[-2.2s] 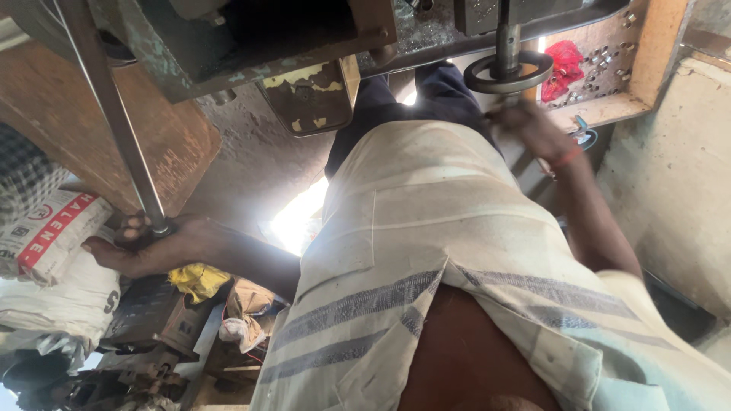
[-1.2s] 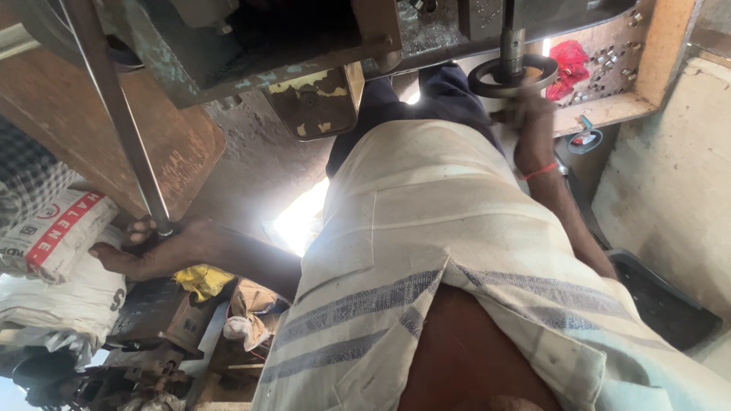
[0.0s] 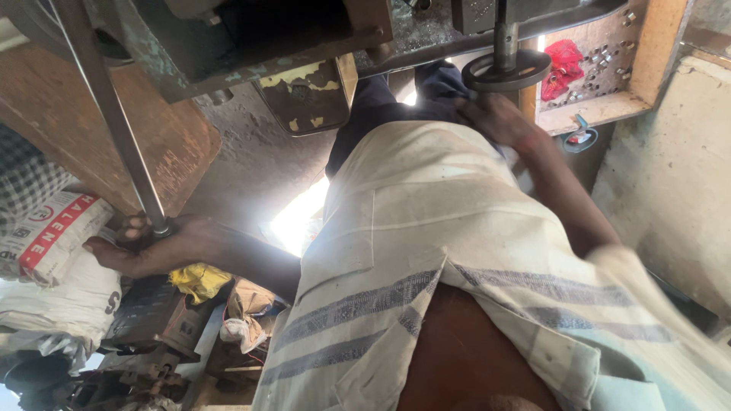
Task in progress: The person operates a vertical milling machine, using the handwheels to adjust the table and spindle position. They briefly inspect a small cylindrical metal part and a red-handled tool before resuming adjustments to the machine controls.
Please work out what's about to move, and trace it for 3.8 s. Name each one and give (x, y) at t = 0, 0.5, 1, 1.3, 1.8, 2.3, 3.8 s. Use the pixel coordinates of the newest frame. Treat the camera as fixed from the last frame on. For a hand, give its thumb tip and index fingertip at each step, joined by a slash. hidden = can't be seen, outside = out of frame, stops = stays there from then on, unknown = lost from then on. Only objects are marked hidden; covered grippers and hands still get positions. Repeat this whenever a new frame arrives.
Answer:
left hand: (96, 256)/(108, 240) (83, 252)/(97, 233) (87, 255)/(106, 241) (86, 254)/(108, 242) (88, 249)/(96, 236) (117, 255)/(99, 239) (84, 249)/(103, 238)
right hand: (480, 104)/(479, 97) (496, 91)/(489, 85) (546, 69)/(515, 79) (582, 48)/(527, 58) (479, 83)/(474, 83) (480, 81)/(478, 76) (524, 70)/(503, 78)

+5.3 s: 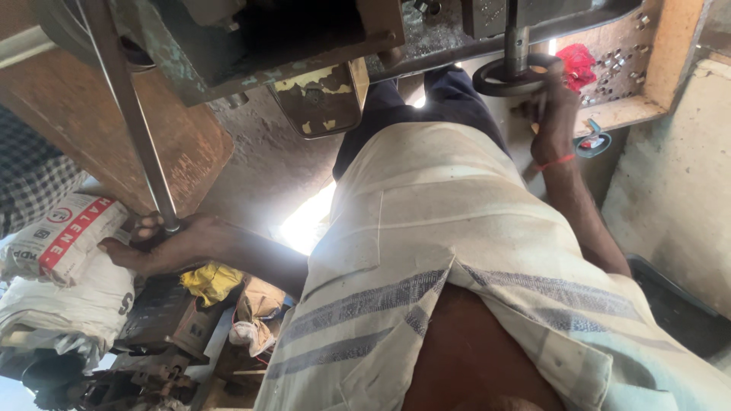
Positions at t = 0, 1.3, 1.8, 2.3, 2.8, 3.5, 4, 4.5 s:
left hand: (103, 248)/(120, 238) (135, 251)/(109, 243) (101, 250)/(107, 235) (110, 251)/(110, 240) (106, 247)/(121, 237) (123, 255)/(111, 238) (104, 249)/(117, 237) (105, 248)/(128, 241)
right hand: (545, 77)/(520, 77) (495, 80)/(489, 75) (510, 89)/(507, 78) (593, 50)/(537, 61) (481, 83)/(485, 88) (489, 78)/(486, 78) (501, 84)/(496, 83) (602, 49)/(545, 63)

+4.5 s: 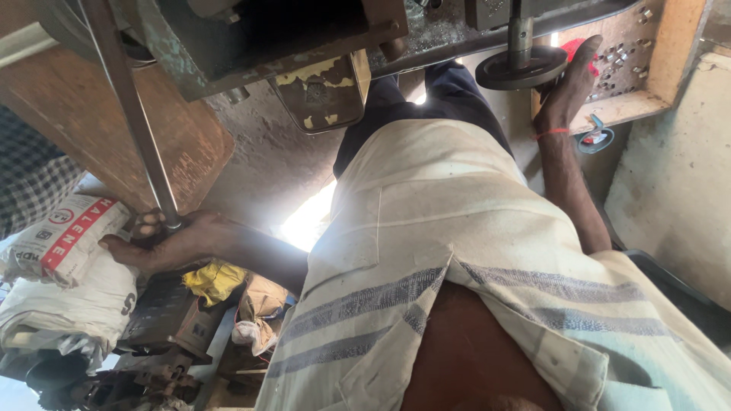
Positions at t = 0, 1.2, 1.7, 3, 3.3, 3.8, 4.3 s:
left hand: (107, 247)/(130, 240) (111, 251)/(113, 235) (105, 248)/(126, 238) (128, 257)/(116, 234) (110, 249)/(116, 234) (109, 250)/(117, 235) (107, 246)/(124, 235)
right hand: (605, 42)/(547, 57) (489, 90)/(490, 84) (538, 70)/(514, 75) (499, 81)/(497, 76) (489, 89)/(488, 83) (524, 73)/(509, 74) (600, 47)/(548, 70)

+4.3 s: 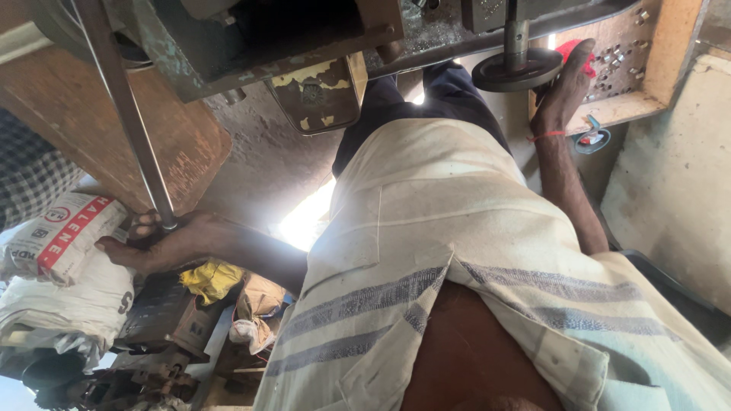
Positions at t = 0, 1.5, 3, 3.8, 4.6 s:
left hand: (103, 246)/(120, 235) (102, 247)/(119, 237) (122, 256)/(114, 237) (101, 253)/(99, 231) (110, 252)/(104, 235)
right hand: (596, 49)/(545, 71) (493, 86)/(497, 75) (491, 96)/(483, 87) (505, 84)/(500, 80) (499, 76)/(495, 85)

